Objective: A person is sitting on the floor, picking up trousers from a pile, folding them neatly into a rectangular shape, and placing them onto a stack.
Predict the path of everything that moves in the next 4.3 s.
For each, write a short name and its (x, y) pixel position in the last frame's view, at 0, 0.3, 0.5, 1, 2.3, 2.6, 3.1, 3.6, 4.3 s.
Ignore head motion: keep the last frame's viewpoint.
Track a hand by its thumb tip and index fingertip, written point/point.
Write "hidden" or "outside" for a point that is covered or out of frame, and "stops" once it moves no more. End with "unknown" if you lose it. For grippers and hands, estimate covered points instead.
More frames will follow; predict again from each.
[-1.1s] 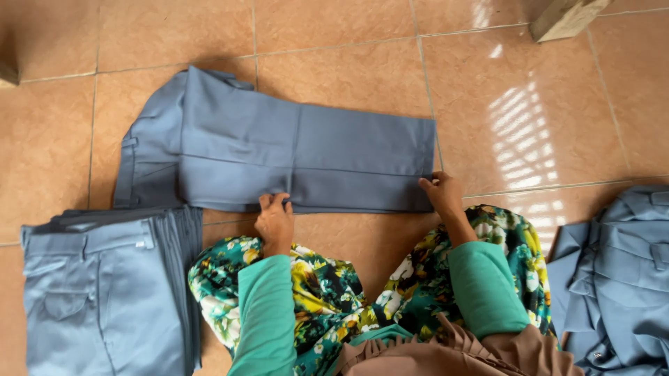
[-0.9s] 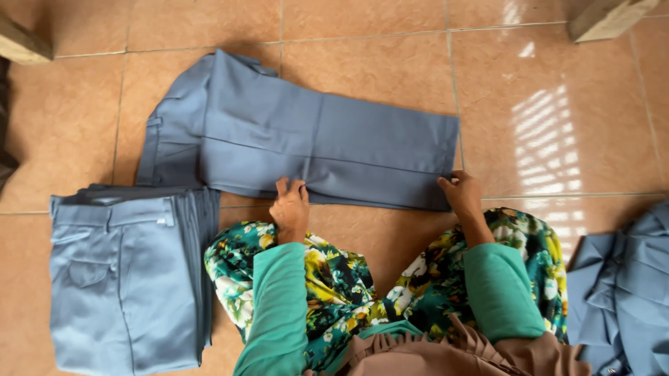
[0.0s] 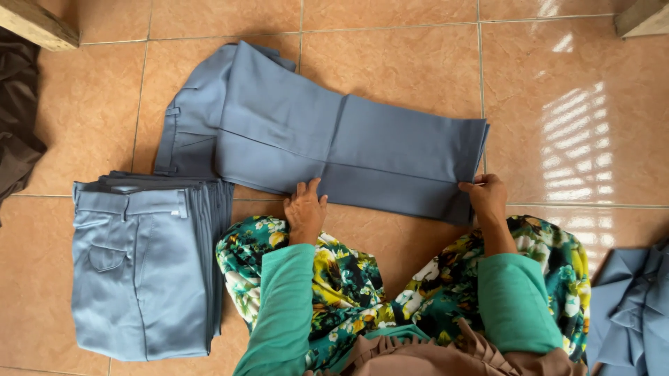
blue-gray trousers: (319, 141) (318, 136) (320, 136) (331, 137) (417, 146) (362, 131) (351, 138) (353, 142) (394, 162)
left hand: (325, 197)/(317, 181) (368, 171)/(365, 154) (408, 155)/(407, 132) (334, 128)/(324, 107) (526, 189)/(520, 172) (377, 138)/(395, 141) (361, 163)/(349, 150) (355, 183)/(360, 171) (424, 194)/(423, 182)
right hand: (461, 184)/(477, 179) (446, 159)/(461, 137) (420, 151)/(432, 132) (434, 155)/(446, 135) (668, 100)/outside (435, 116)/(445, 95) (440, 157)/(453, 137) (494, 182)/(522, 166) (466, 139)/(484, 105)

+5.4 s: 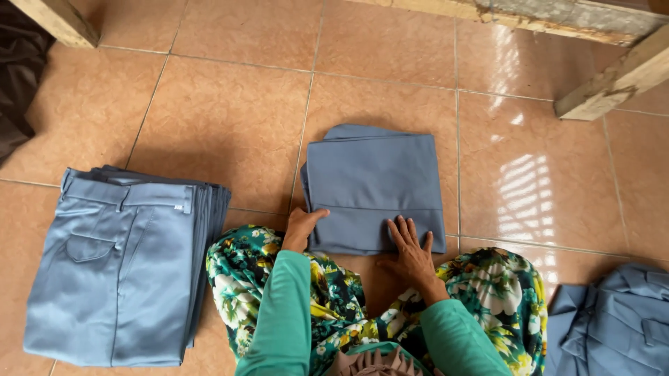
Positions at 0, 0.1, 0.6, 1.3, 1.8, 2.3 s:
blue-gray trousers: (373, 190) (372, 190) (334, 189) (363, 184) (364, 185) (369, 204)
left hand: (334, 212)/(305, 210) (339, 203)/(316, 206) (370, 168)/(332, 160) (394, 254)/(390, 227) (366, 233)/(358, 247) (356, 224)/(342, 218)
right hand: (381, 265)/(388, 220) (391, 263)/(392, 219) (393, 238)/(393, 231) (409, 231)/(421, 219) (400, 233)/(413, 218) (421, 195)/(416, 197)

